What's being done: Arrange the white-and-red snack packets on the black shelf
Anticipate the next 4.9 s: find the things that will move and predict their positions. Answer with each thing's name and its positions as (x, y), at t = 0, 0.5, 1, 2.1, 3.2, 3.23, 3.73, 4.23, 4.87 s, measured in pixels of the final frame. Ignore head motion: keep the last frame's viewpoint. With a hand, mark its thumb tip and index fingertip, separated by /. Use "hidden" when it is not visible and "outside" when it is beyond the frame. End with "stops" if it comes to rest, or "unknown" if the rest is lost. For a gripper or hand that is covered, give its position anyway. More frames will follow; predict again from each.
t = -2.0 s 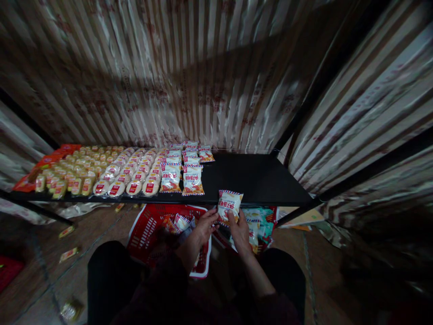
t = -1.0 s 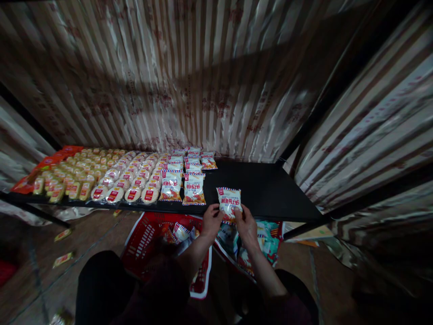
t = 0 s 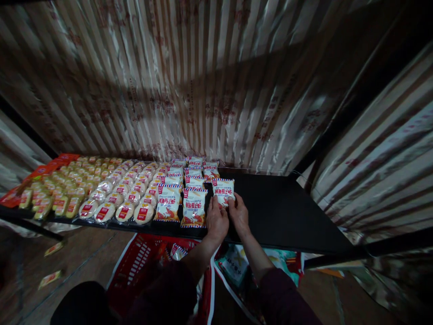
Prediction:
white-and-red snack packet: (223, 192) (220, 183) (217, 179) (215, 178) (215, 179) (215, 179) (215, 180) (215, 183) (215, 183)
left hand: (221, 210)/(217, 197) (221, 198)/(216, 187) (221, 193)/(216, 184) (219, 187)/(216, 182) (218, 192)/(214, 184) (218, 191)/(214, 184) (220, 194)/(216, 186) (224, 206)/(223, 197) unknown
right hand: (231, 197)/(232, 193) (226, 187)/(228, 184) (223, 183)/(224, 179) (219, 182)/(224, 177) (218, 188)/(223, 180) (218, 188)/(223, 180) (220, 191)/(225, 182) (224, 203)/(225, 193) (196, 268)/(190, 250)

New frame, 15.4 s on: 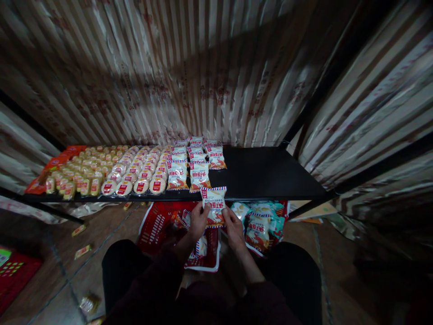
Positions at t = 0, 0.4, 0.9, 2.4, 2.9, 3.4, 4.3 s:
white-and-red snack packet: (214, 207) (221, 194) (225, 183) (219, 167) stops
left hand: (210, 204)/(211, 204) (219, 193)/(218, 193) unknown
right hand: (224, 209)/(220, 205) (232, 192)/(227, 192) (235, 180)/(230, 182) (227, 165)/(226, 166) (225, 164)/(226, 162) (225, 164)/(227, 163) (229, 174)/(227, 172)

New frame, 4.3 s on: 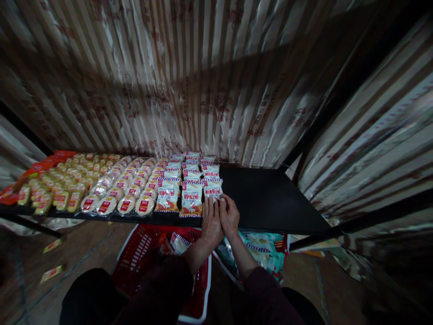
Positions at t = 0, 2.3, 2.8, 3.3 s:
right hand: (224, 200)/(222, 195) (188, 260)/(190, 254) (187, 256)/(193, 253) (184, 259)/(187, 261)

